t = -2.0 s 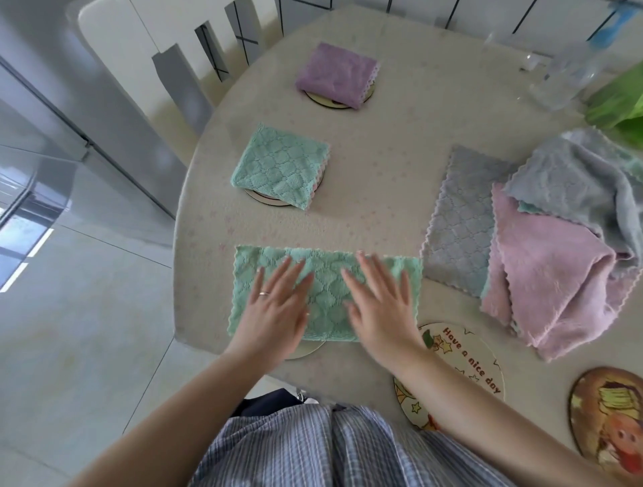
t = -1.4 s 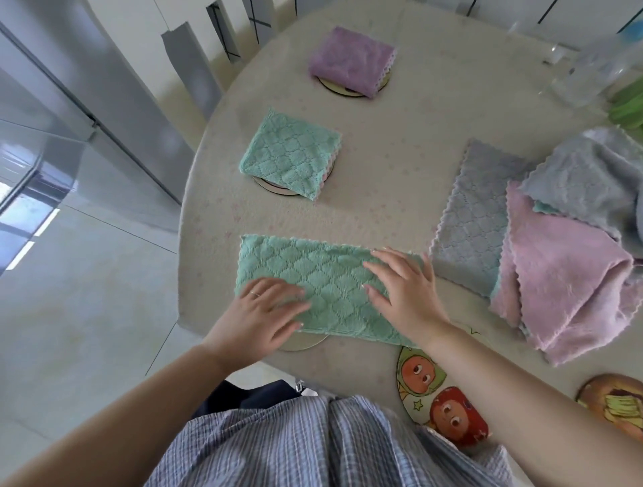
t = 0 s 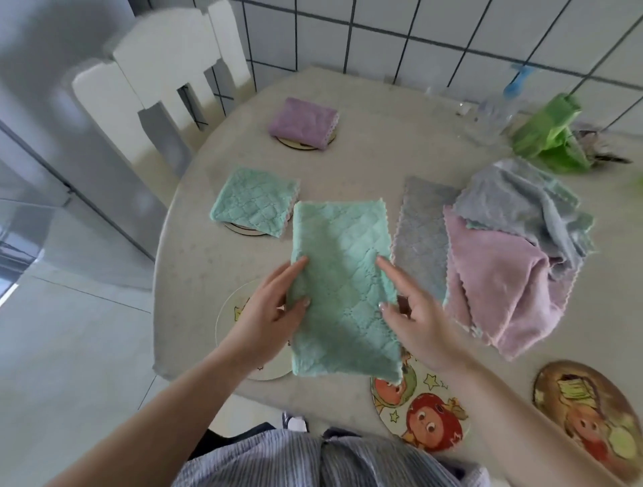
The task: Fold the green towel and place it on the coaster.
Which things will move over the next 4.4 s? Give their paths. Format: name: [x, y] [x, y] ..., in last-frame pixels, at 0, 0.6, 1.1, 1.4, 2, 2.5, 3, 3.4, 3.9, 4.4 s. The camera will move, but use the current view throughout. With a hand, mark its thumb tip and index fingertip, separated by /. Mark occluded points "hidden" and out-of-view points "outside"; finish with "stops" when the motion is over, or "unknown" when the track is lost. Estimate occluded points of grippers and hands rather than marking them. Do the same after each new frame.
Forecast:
green towel with pink backing: [344, 288] [334, 324] [336, 324] [344, 282] [342, 278] [344, 279] [342, 280] [340, 281] [276, 316] [269, 329]
left hand: [305, 298]/[309, 260] [289, 340]/[305, 332] [280, 341]/[304, 340] [308, 277]/[312, 271] [314, 282]/[314, 254] [327, 286]/[329, 268] [332, 290]/[334, 262] [305, 283]/[304, 257] [240, 303]/[245, 286] [234, 320]/[241, 299]
right hand: [375, 304]/[372, 255] [359, 345]/[357, 317] [366, 363]/[353, 349] [383, 299]/[371, 301] [366, 281]/[372, 290] [367, 287]/[360, 255] [350, 287]/[356, 260] [367, 284]/[381, 270] [301, 322]/[315, 314] [295, 335]/[306, 315]

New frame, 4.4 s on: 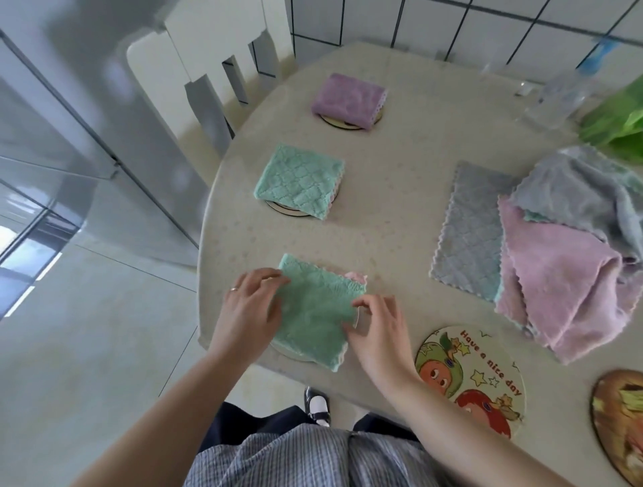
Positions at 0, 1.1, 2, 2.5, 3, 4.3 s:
green towel with pink backing: [315, 311] [294, 295] stops
green towel with pink backing: [568, 283] [568, 283] [598, 268] outside outside outside
left hand: [279, 300]/[286, 279] [541, 317]/[545, 309] [567, 246]/[587, 243] outside outside [624, 376]/[606, 375]
right hand: [340, 320]/[352, 300] [583, 343]/[574, 326] outside outside outside outside

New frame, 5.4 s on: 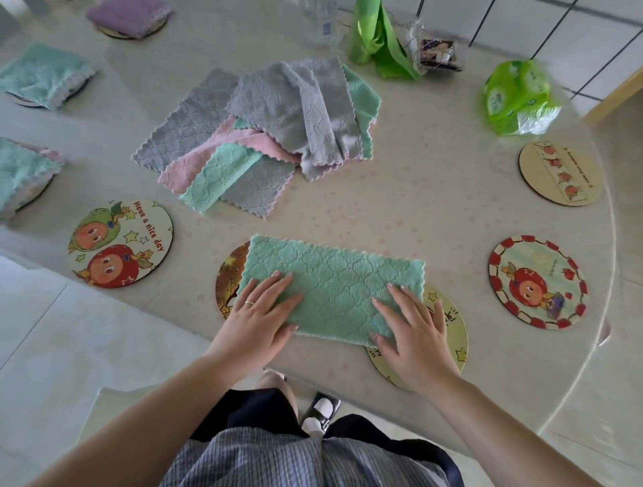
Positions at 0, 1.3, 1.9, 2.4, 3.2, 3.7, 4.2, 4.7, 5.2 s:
green towel with pink backing: [334, 291] [350, 309] [349, 305] [348, 322] [356, 267] stops
left hand: [296, 321]/[300, 295] [305, 287]/[311, 265] [301, 305]/[316, 285] [288, 343]/[312, 324] [321, 256]/[315, 243] [322, 265]/[328, 256] [329, 258]/[333, 238] [350, 267]/[347, 233] [320, 256]/[322, 228]
right hand: [372, 330]/[373, 297] [380, 293]/[367, 262] [389, 316]/[391, 282] [390, 364]/[368, 344] [392, 274]/[393, 295] [383, 275]/[390, 244] [386, 276]/[390, 248] [365, 276]/[373, 241] [386, 271]/[401, 246]

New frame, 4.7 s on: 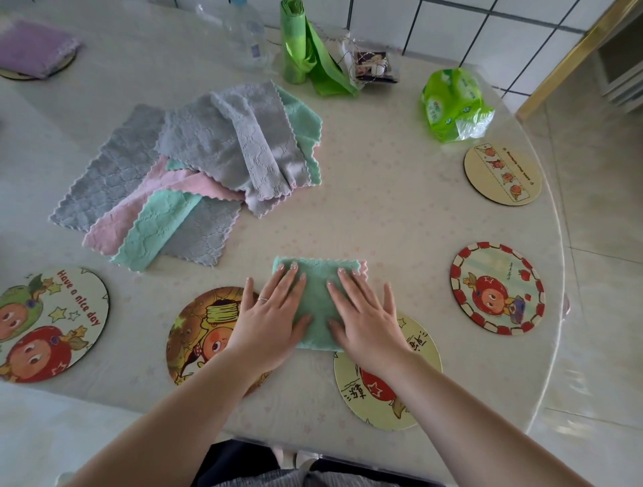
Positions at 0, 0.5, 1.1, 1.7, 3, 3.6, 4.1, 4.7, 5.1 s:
green towel with pink backing: [320, 303] [318, 304] [165, 303] [14, 327] [32, 326] stops
green towel with pink backing: [153, 216] [153, 216] [153, 216] [153, 216] [152, 210] [147, 162] outside [277, 114] [305, 159]
left hand: [311, 311]/[304, 271] [278, 301]/[276, 269] [130, 293]/[134, 267] outside [93, 249]/[114, 237] [62, 135]/[58, 119] outside outside [50, 127]/[72, 151]
right hand: [327, 317]/[332, 275] [349, 306]/[362, 275] [216, 316]/[209, 305] [78, 338]/[66, 309] [128, 266]/[128, 247] [180, 136]/[166, 119] outside outside [528, 96]/[521, 120]

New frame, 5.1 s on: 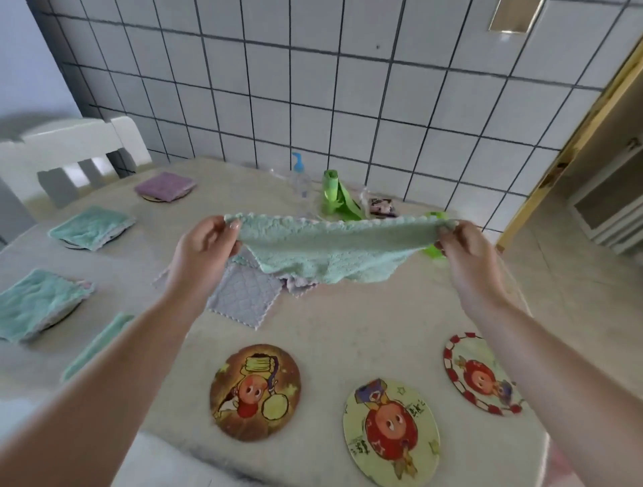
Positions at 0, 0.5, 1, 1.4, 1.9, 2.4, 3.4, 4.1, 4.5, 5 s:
green towel with pink backing: [337, 248] [326, 397] [327, 388] [329, 383] [329, 381] [327, 382] [323, 383] [333, 389] [340, 374] [334, 391]
left hand: [236, 222]/[241, 232] [234, 392]/[231, 406] [257, 343]/[258, 351] [265, 330]/[263, 339] [272, 343]/[261, 324] [303, 399]/[306, 382] [316, 421]/[319, 417] [292, 369]/[296, 356] [310, 359]/[313, 329] [290, 402]/[303, 385]
right hand: [442, 225]/[438, 234] [411, 399]/[411, 411] [402, 365]/[401, 373] [399, 355]/[403, 358] [397, 356]/[404, 348] [347, 414]/[347, 385] [331, 351]/[332, 345] [357, 368]/[348, 344] [365, 372]/[366, 334] [374, 417]/[367, 405]

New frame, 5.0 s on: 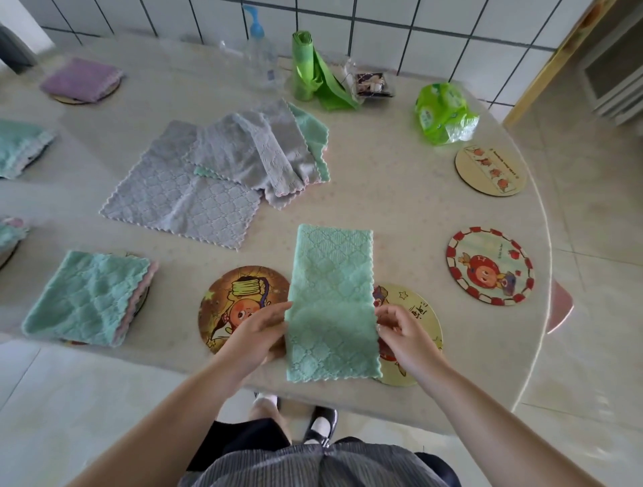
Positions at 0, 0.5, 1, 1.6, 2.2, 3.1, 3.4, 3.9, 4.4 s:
green towel with pink backing: [333, 304] [334, 312] [337, 261] [336, 265] [334, 264] [307, 264] [252, 305] [253, 312] [240, 315]
left hand: [286, 322]/[298, 304] [287, 340]/[304, 326] [303, 253]/[307, 242] [312, 259]/[307, 237] [328, 269]/[324, 238] [270, 258]/[279, 238] [211, 300]/[222, 278] [232, 320]/[241, 295] [205, 279]/[218, 266]
right hand: [377, 324]/[369, 314] [376, 349]/[357, 332] [372, 262]/[372, 279] [365, 257]/[371, 248] [339, 270]/[348, 237] [341, 268]/[345, 260] [283, 320]/[270, 301] [268, 325]/[263, 298] [257, 293]/[256, 288]

